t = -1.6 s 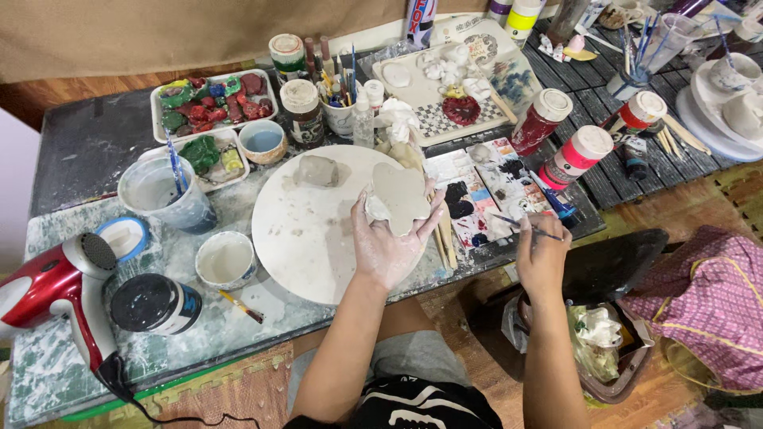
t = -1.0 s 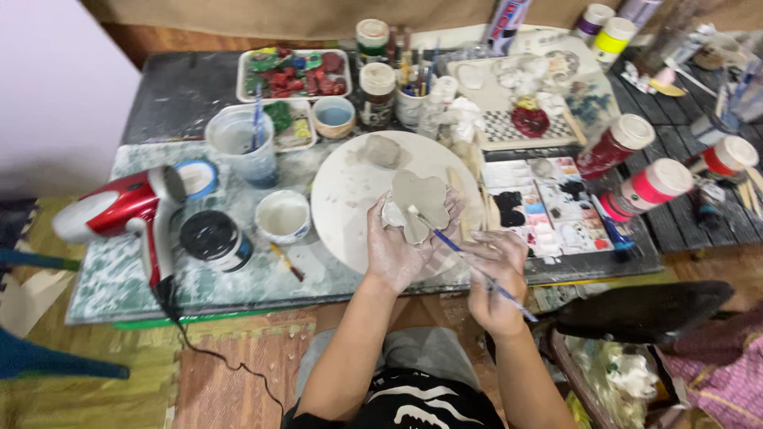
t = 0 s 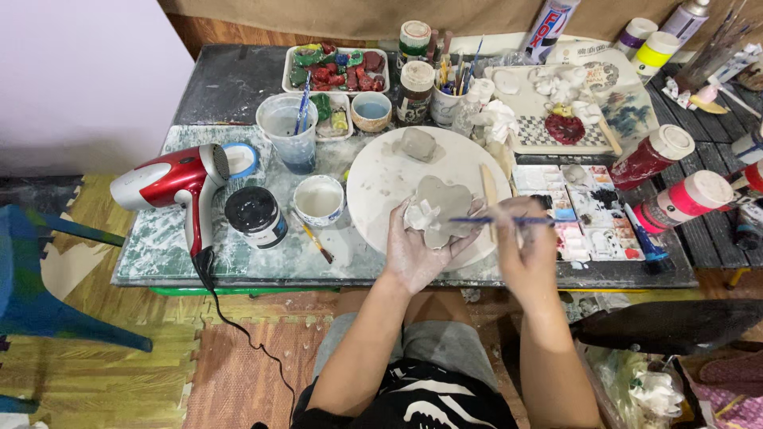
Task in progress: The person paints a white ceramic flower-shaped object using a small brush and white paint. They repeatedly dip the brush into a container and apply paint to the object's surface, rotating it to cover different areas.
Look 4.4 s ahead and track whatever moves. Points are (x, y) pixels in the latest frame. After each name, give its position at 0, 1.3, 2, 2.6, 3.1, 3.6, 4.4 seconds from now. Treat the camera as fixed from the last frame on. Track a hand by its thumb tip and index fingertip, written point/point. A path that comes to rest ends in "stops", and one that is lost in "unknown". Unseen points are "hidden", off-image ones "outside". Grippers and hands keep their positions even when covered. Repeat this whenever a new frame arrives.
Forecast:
flower-shaped clay piece: (438, 210) (416, 202) (423, 204) (424, 205) (429, 205) stops
thin blue paintbrush: (501, 220) (636, 242) (632, 262) (589, 243) (484, 257) (477, 256) (471, 247)
left hand: (405, 198)/(448, 190) (387, 199)/(417, 176) (393, 188)/(428, 172) (396, 188)/(436, 173) (401, 188)/(444, 177) (404, 188)/(445, 175) (407, 193)/(445, 180)
right hand: (505, 214)/(504, 217) (633, 233)/(634, 241) (615, 248)/(614, 254) (587, 242)/(588, 244) (469, 250)/(469, 245) (468, 254)/(467, 248) (472, 253)/(467, 238)

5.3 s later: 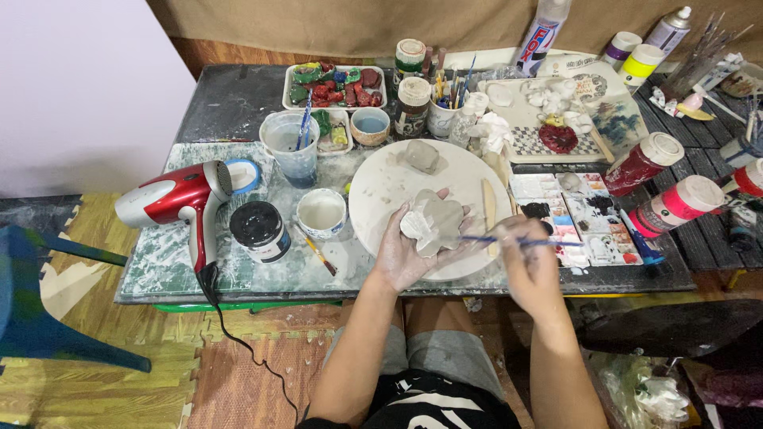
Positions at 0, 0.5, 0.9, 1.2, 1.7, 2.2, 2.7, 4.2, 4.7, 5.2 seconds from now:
thin blue paintbrush: (513, 241) (482, 291) (499, 288) (503, 285) (495, 260) (495, 278) (488, 292) (616, 260) (482, 260) (487, 270)
right hand: (502, 237)/(501, 238) (467, 283)/(465, 278) (478, 279)/(475, 276) (488, 277)/(484, 275) (493, 260)/(490, 255) (483, 271)/(478, 271) (479, 286)/(478, 285) (609, 251)/(610, 255) (484, 261)/(485, 256) (482, 261)/(479, 256)

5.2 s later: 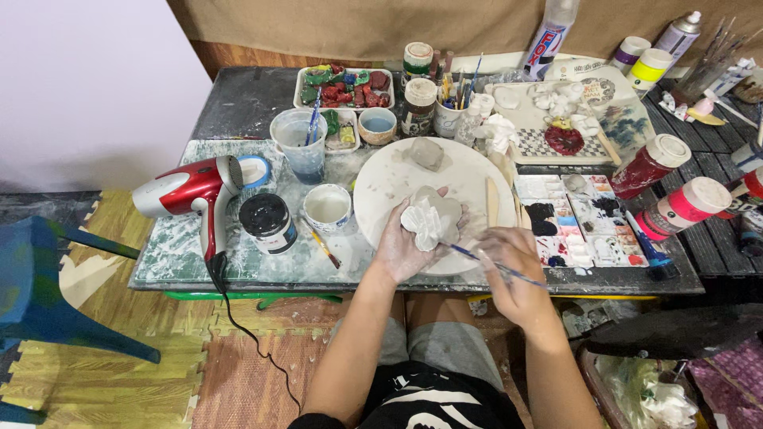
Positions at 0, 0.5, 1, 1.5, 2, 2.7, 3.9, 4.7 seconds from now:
thin blue paintbrush: (489, 262) (483, 236) (483, 251) (471, 249) (507, 250) (488, 256) (484, 244) (495, 237)
right hand: (484, 253)/(481, 248) (474, 234)/(470, 225) (473, 243)/(468, 237) (469, 248)/(461, 237) (491, 242)/(481, 238) (484, 260)/(478, 254) (483, 244)/(481, 237) (491, 231)/(486, 225)

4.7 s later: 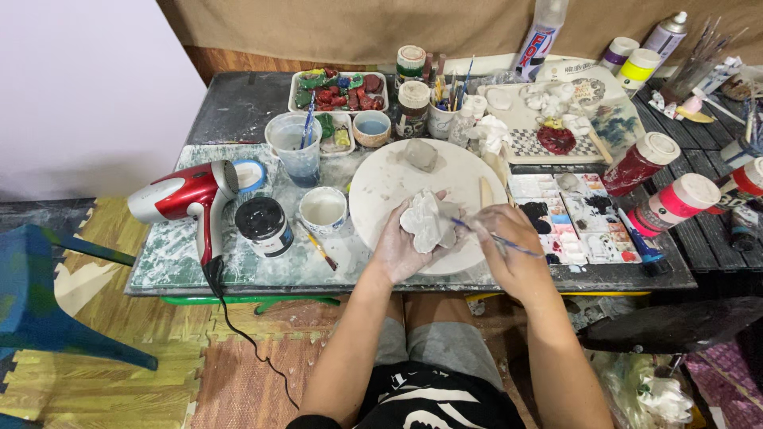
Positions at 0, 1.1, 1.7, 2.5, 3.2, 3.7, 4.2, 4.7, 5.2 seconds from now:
thin blue paintbrush: (489, 235) (491, 237) (470, 242) (488, 237) (493, 273) (631, 250) (620, 249) (510, 272) (506, 241)
right hand: (484, 230)/(479, 224) (485, 227)/(477, 225) (465, 239)/(457, 233) (487, 238)/(482, 230) (482, 261)/(484, 262) (629, 236)/(625, 243) (602, 235)/(602, 240) (505, 263)/(499, 261) (508, 233)/(500, 237)

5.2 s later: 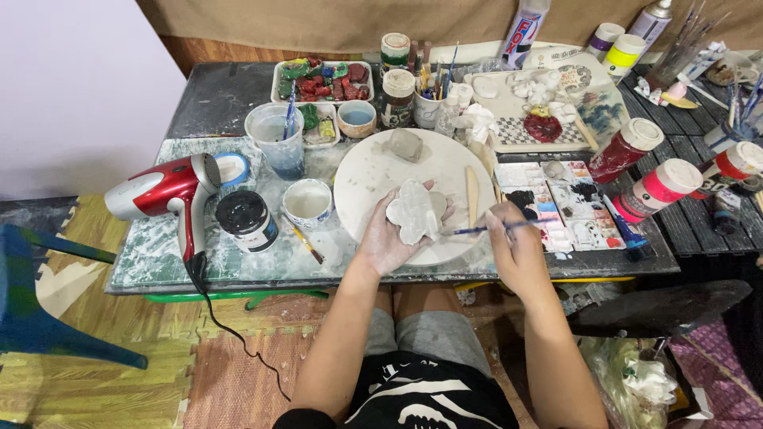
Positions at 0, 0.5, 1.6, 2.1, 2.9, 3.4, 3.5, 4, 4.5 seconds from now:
thin blue paintbrush: (491, 228) (482, 258) (487, 241) (486, 254) (496, 246) (494, 263) (483, 272) (511, 217) (487, 235)
right hand: (493, 219)/(484, 224) (472, 248)/(469, 245) (479, 233)/(473, 224) (481, 240)/(474, 242) (492, 237)/(482, 232) (487, 251)/(476, 249) (479, 261)/(474, 258) (509, 208)/(496, 213) (479, 231)/(472, 224)

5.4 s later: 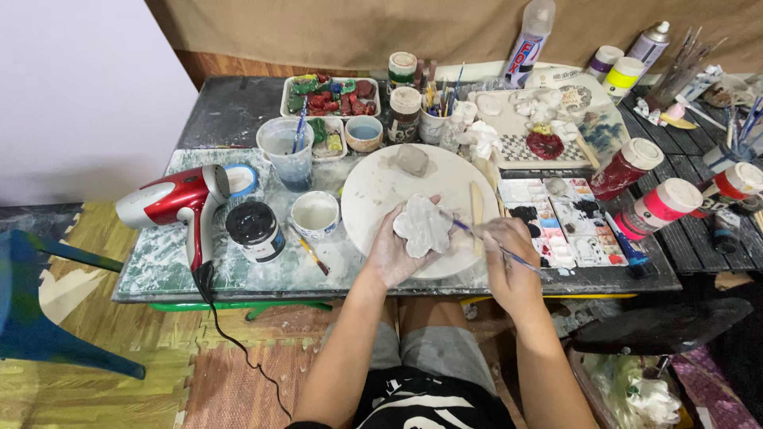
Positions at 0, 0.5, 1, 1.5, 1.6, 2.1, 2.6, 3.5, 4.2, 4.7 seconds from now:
thin blue paintbrush: (491, 243) (503, 254) (494, 249) (511, 256) (504, 250) (512, 256) (493, 276) (479, 292) (480, 286) (502, 274)
right hand: (489, 237)/(480, 230) (502, 243)/(490, 252) (491, 241)/(481, 242) (506, 246)/(496, 246) (502, 242)/(495, 238) (515, 247)/(501, 254) (477, 259)/(466, 262) (459, 278)/(450, 274) (470, 274)/(459, 266) (495, 270)/(488, 266)

